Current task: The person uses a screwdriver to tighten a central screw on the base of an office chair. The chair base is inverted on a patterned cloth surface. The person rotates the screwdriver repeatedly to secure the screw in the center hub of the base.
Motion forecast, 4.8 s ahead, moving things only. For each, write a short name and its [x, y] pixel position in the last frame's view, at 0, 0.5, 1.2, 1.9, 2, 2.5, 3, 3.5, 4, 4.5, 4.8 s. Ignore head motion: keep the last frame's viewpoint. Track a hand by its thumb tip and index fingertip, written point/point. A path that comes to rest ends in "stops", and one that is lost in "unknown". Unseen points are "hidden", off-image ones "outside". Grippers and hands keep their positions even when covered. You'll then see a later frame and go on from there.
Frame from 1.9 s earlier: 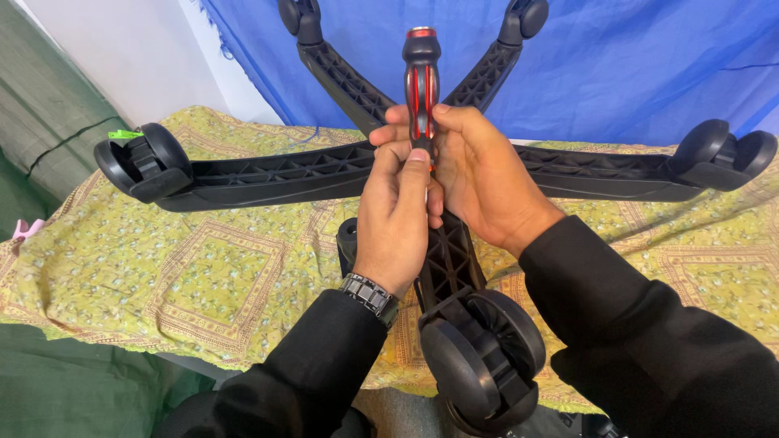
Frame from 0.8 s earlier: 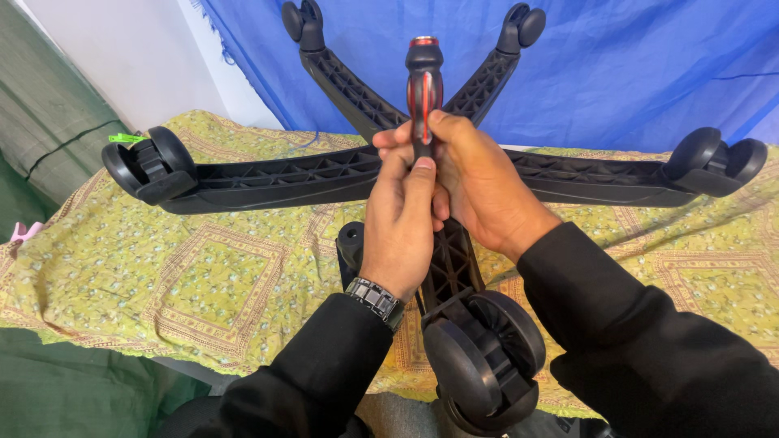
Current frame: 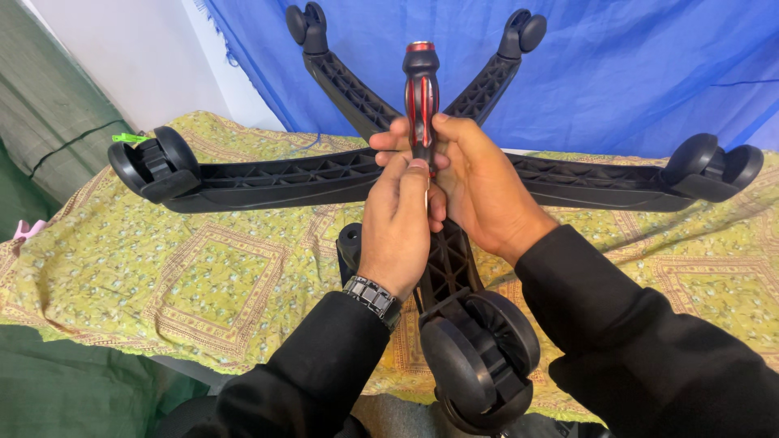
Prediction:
left hand: [417, 160]/[446, 169] [422, 158]/[448, 165] [420, 154]/[443, 164] [418, 150]/[440, 171] [419, 154]/[441, 161] [425, 152]/[439, 159] [429, 156]/[443, 160] [423, 151]/[444, 155] [431, 150]/[449, 151] [425, 159]/[448, 171] [440, 166]/[451, 172]
right hand: [452, 122]/[408, 137] [451, 112]/[402, 135] [449, 105]/[402, 132] [425, 121]/[419, 144] [424, 123]/[423, 146] [438, 110]/[398, 130] [443, 108]/[399, 128] [438, 109]/[395, 132] [441, 114]/[389, 127] [448, 107]/[397, 117] [430, 113]/[407, 127]

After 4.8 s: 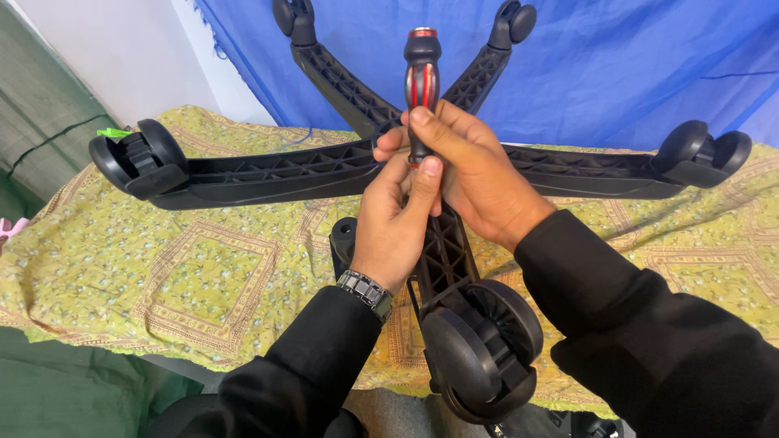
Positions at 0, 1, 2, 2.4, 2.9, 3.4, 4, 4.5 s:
left hand: [434, 162]/[445, 168] [428, 161]/[440, 167] [419, 153]/[436, 157] [418, 154]/[437, 159] [425, 159]/[433, 159] [424, 154]/[434, 152] [416, 151]/[438, 160] [415, 152]/[443, 163]
right hand: [423, 108]/[401, 123] [416, 115]/[401, 123] [412, 119]/[399, 129] [412, 116]/[398, 131] [421, 113]/[401, 128] [415, 113]/[400, 126] [437, 107]/[397, 120] [433, 108]/[396, 118]

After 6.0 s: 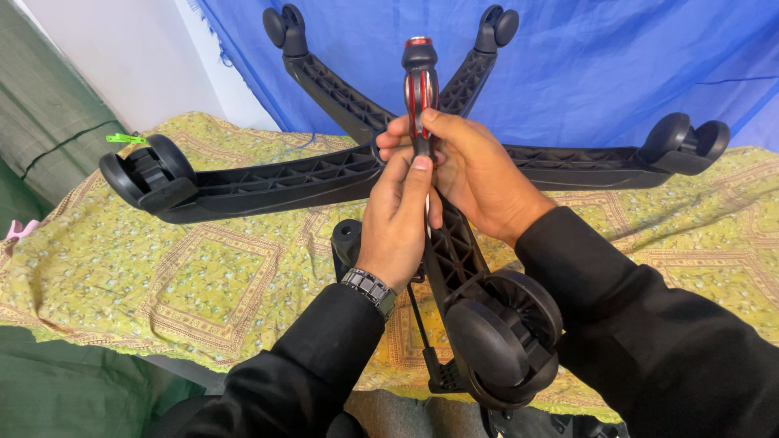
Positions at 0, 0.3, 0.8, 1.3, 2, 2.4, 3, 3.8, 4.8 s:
right hand: [435, 116]/[401, 131] [418, 121]/[401, 129] [422, 110]/[416, 130] [442, 111]/[404, 128] [426, 112]/[398, 124] [440, 112]/[400, 118] [416, 119]/[396, 125] [441, 112]/[405, 126] [425, 116]/[406, 135]

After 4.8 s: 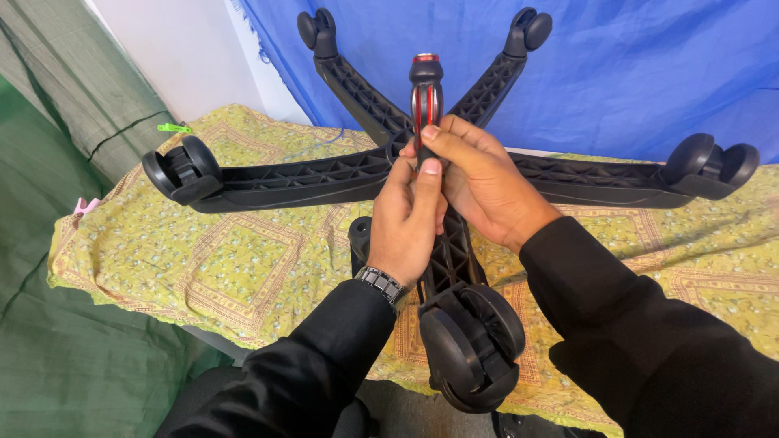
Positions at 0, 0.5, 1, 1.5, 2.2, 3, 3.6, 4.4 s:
right hand: [432, 123]/[415, 139] [427, 128]/[415, 140] [424, 128]/[415, 139] [430, 123]/[420, 136] [453, 131]/[418, 137] [435, 129]/[425, 139] [448, 132]/[419, 134] [424, 131]/[415, 141]

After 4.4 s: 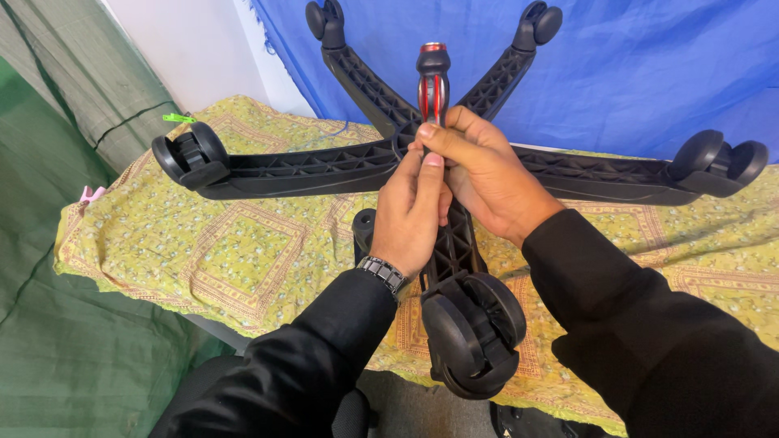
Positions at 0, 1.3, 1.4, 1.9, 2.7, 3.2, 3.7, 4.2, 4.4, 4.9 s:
red and black screwdriver: [433, 134] [433, 137] [435, 137] [434, 137] [434, 137] [432, 139] [440, 138] [523, 129] [510, 144] [506, 177]
black five-legged office chair base with casters: [422, 158] [422, 158] [422, 158] [422, 158] [422, 158] [422, 158] [422, 158] [435, 159] [437, 160] [439, 165]
left hand: [433, 155]/[451, 170] [429, 155]/[454, 166] [438, 160]/[449, 162] [438, 160]/[449, 157] [431, 157]/[455, 166] [431, 158]/[456, 167] [445, 167]/[452, 159] [476, 211]/[460, 154] [476, 213]/[468, 169] [489, 223]/[468, 198]
right hand: [430, 122]/[420, 132] [442, 123]/[414, 124] [432, 124]/[423, 131] [430, 124]/[424, 130] [450, 119]/[418, 123] [445, 121]/[416, 129] [445, 114]/[421, 116] [542, 102]/[528, 93] [520, 128]/[511, 112] [486, 188]/[499, 162]

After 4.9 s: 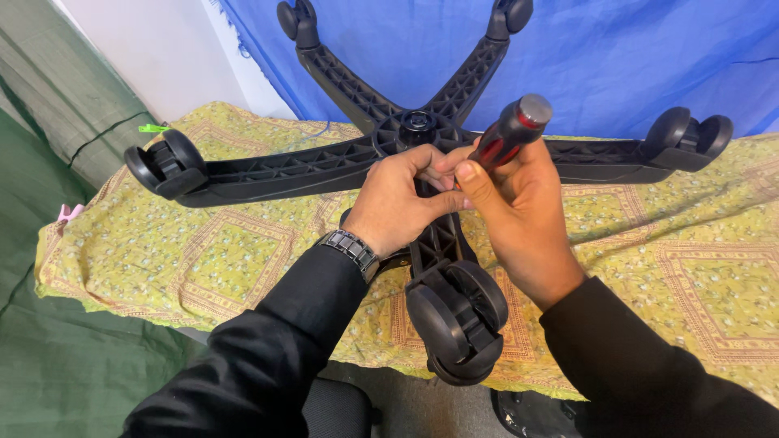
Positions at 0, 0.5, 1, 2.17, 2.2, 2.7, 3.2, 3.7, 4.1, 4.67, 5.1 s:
red and black screwdriver: [484, 156] [467, 163] [461, 152] [476, 149] [474, 148] [478, 145] [478, 144] [476, 142] [477, 138] [479, 140] [482, 141]
black five-legged office chair base with casters: [416, 148] [416, 144] [413, 129] [414, 124] [412, 123] [413, 121] [409, 118] stops
left hand: [471, 203]/[449, 180] [464, 190]/[454, 177] [460, 177]/[452, 156] [469, 169]/[457, 156] [469, 169]/[458, 156] [469, 173]/[461, 146] [470, 173]/[463, 144] [465, 174]/[454, 146] [468, 167]/[459, 143] [469, 171]/[466, 137] [468, 169]/[460, 140]
right hand: [464, 167]/[476, 141] [444, 183]/[463, 144] [439, 174]/[452, 146] [465, 169]/[468, 132] [469, 169]/[468, 132] [468, 170]/[471, 135] [467, 169]/[473, 134] [460, 159]/[467, 132] stops

